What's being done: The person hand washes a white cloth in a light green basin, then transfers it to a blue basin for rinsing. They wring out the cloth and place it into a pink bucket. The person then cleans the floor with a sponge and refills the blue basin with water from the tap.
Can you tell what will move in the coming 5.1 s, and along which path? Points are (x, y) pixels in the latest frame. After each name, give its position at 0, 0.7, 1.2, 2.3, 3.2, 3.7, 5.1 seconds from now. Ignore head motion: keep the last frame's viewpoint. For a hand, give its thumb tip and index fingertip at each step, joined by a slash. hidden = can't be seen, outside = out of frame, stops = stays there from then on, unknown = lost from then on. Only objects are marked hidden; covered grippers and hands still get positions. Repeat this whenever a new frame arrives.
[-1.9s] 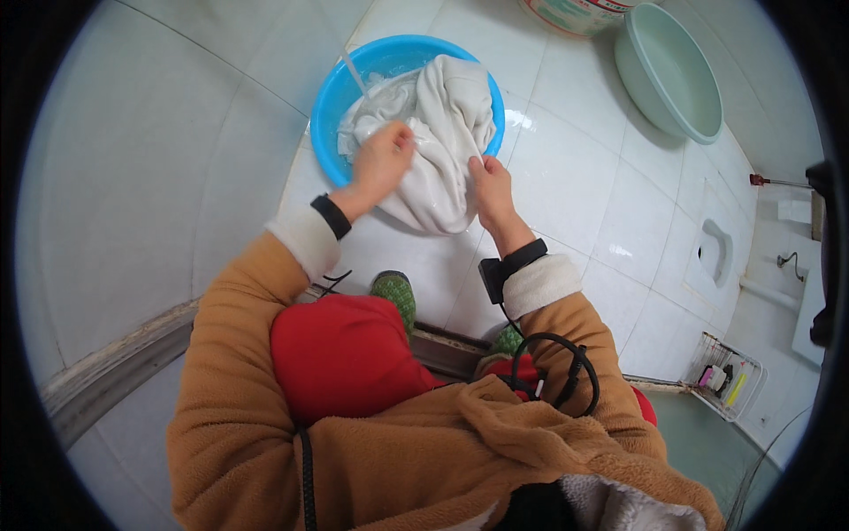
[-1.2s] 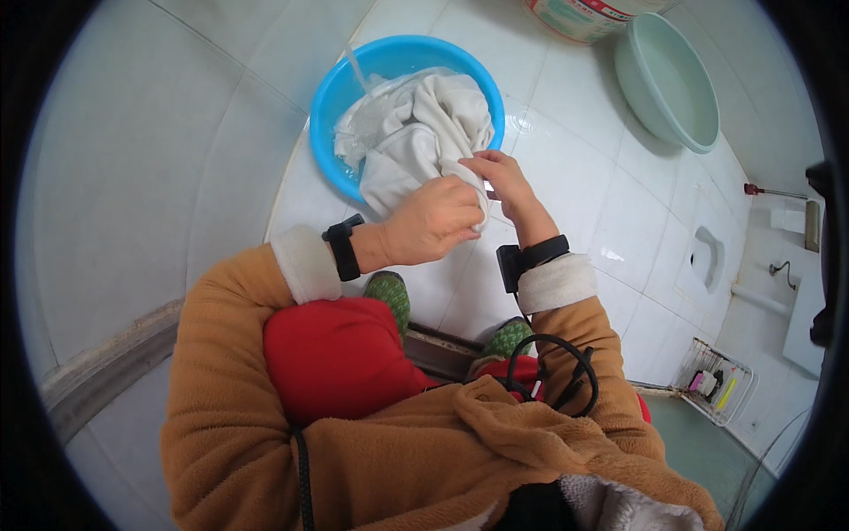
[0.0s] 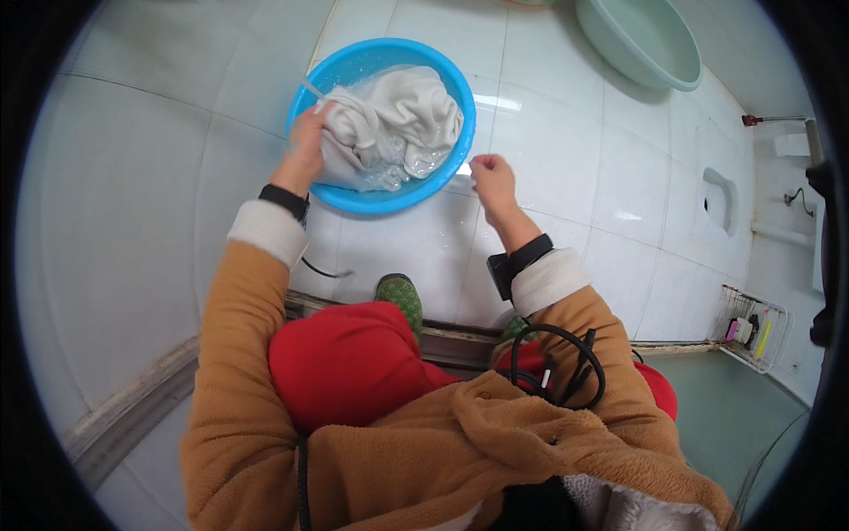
white cloth: (387, 126) (380, 114) (418, 102) (379, 131) (377, 126) (384, 124) (381, 131)
left hand: (333, 106)/(341, 103) (282, 87)/(298, 79) (339, 86)/(352, 81) (288, 110)/(266, 84) unknown
right hand: (468, 163)/(473, 161) (468, 47)/(453, 59) (473, 48)/(468, 28) (410, 129)/(421, 97) (403, 144)/(400, 130) (415, 147)/(415, 124) (403, 152)/(393, 113)

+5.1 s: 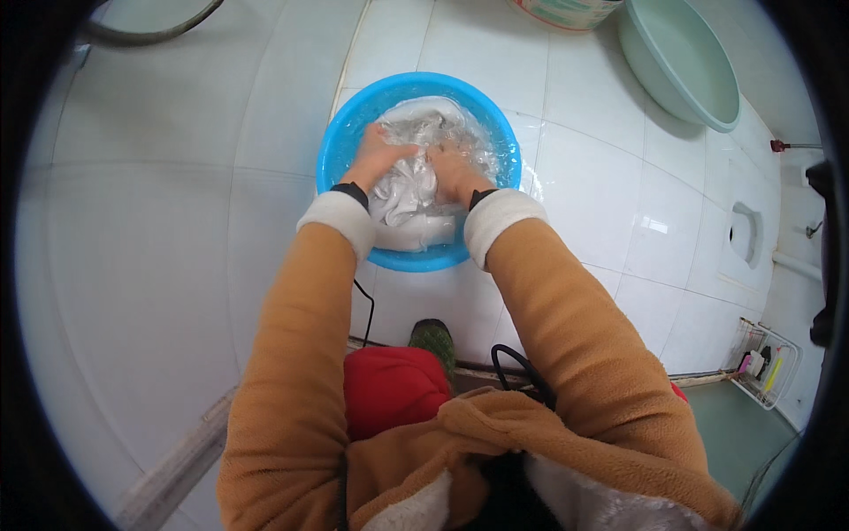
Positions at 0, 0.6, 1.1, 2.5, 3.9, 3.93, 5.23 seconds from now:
white cloth: (418, 173) (418, 170) (442, 200) (430, 201) (431, 249) (396, 204) (416, 177)
left hand: (413, 150)/(388, 130) (401, 160)/(377, 150) (413, 184)/(403, 169) (363, 247)/(371, 240) (178, 206)/(221, 83) (270, 252)/(281, 151) (409, 191)/(398, 158)
right hand: (441, 195)/(430, 152) (454, 150)/(445, 137) (499, 198)/(502, 188) (500, 159)/(520, 126) (453, 145)/(470, 102) (441, 145)/(442, 103) (443, 169)/(440, 148)

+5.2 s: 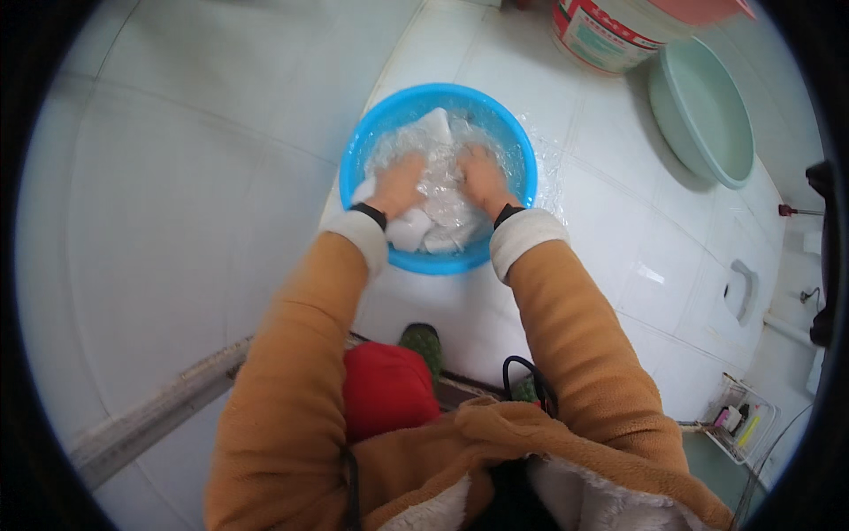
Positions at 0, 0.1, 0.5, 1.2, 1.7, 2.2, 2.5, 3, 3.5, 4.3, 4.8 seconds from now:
white cloth: (435, 183) (438, 186) (420, 144) (430, 170) (438, 174) (438, 177) (441, 191) (443, 194) (353, 160) (333, 187) hidden
left hand: (425, 195)/(420, 162) (420, 190)/(413, 165) (340, 120)/(312, 68) (370, 158)/(342, 86) (436, 221)/(418, 157) (438, 187)/(417, 148) (413, 195)/(411, 160) (328, 227)/(347, 209) (359, 190)/outside (167, 222)/(426, 177) unknown
right hand: (461, 181)/(463, 161) (481, 183)/(485, 166) (525, 43)/(535, 24) (480, 96)/(504, 61) (462, 218)/(460, 180) (461, 187)/(454, 153) (475, 198)/(477, 145) (545, 259)/(531, 238) (373, 262)/outside unknown

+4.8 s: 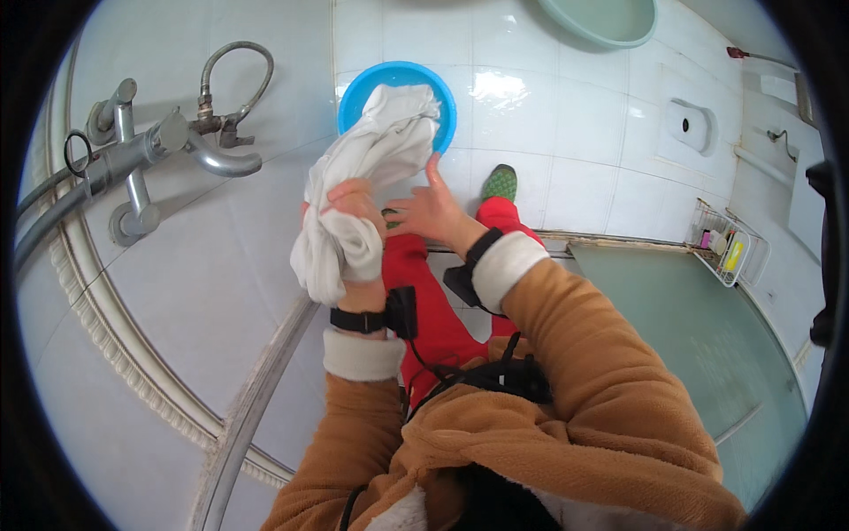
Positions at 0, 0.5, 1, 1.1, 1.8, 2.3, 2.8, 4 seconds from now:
white cloth: (365, 173) (349, 186) (367, 129) (372, 134) (381, 183) (357, 181) (314, 153) (358, 234)
left hand: (306, 213)/(330, 199) (352, 228)/(362, 214) (368, 178)/(331, 157) (385, 186)/(361, 171) (312, 224)/(367, 168) (279, 219)/(287, 205) (406, 210)/(394, 220) (323, 192)/(331, 192)
right hand: (434, 149)/(392, 182) (348, 112)/(337, 122) (359, 102)/(359, 98) (367, 101)/(364, 98) (384, 131)/(354, 150) (362, 138)/(365, 119) (330, 143)/(325, 118) (358, 205)/(365, 180)

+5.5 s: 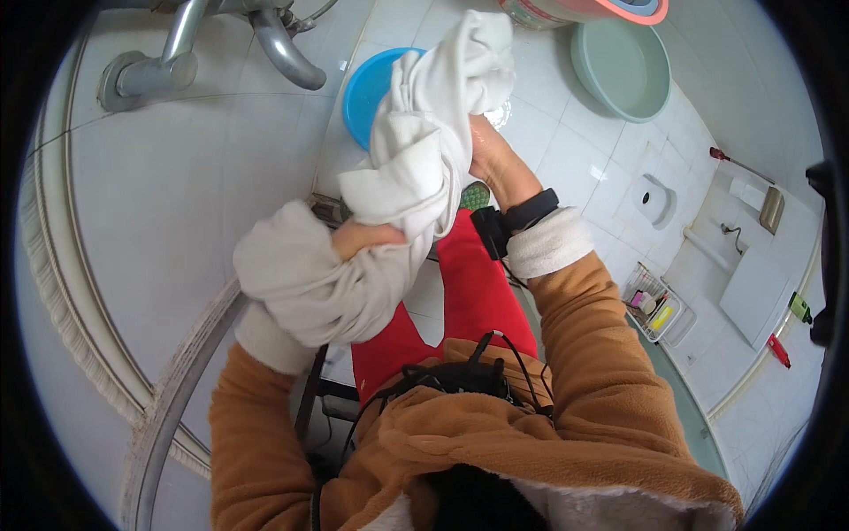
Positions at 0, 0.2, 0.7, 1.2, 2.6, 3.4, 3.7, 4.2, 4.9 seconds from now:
white cloth: (391, 192) (398, 161) (394, 181) (409, 198) (386, 203) (402, 247) (397, 242) (399, 216) (395, 259)
left hand: (383, 238)/(412, 215) (413, 207)/(398, 152) (421, 153)/(395, 122) (392, 161)/(424, 153) (405, 121)/(364, 110) (359, 167)/(422, 170) (371, 168)/(418, 155) (415, 135)/(411, 129) (402, 166)/(451, 156)
right hand: (435, 106)/(423, 99) (405, 103)/(425, 83) (397, 106)/(424, 84) (497, 98)/(464, 110) (393, 95)/(398, 89) (527, 120)/(455, 112) (523, 78)/(422, 56) (388, 98)/(405, 88) (430, 73)/(374, 64)

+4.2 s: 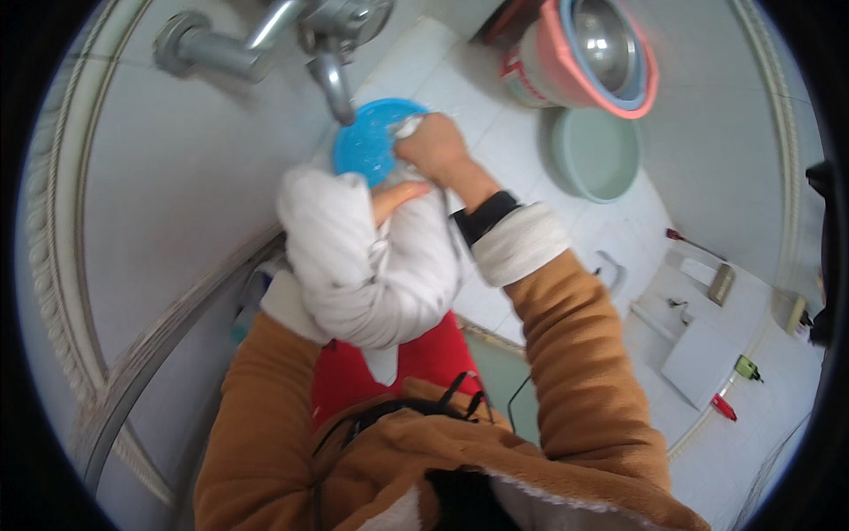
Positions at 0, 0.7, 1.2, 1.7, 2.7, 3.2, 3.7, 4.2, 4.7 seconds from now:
white cloth: (385, 259) (384, 297) (377, 263) (373, 283) (476, 203) (491, 241) (505, 208) (440, 176) (423, 170)
left hand: (422, 189)/(412, 182) (407, 215)/(445, 214) (418, 193)/(398, 173) (389, 194)/(409, 198) (386, 241)/(397, 245) (395, 238)/(406, 237) (557, 354)/(570, 347) (497, 303)/(497, 291) (454, 284)/(459, 278)
right hand: (397, 148)/(412, 143) (457, 142)/(403, 117) (389, 133)/(391, 135) (402, 129)/(389, 159) (523, 200)/(546, 153) (588, 198)/(591, 182) (541, 122)/(535, 103) (496, 73)/(506, 53) (467, 113)/(494, 93)

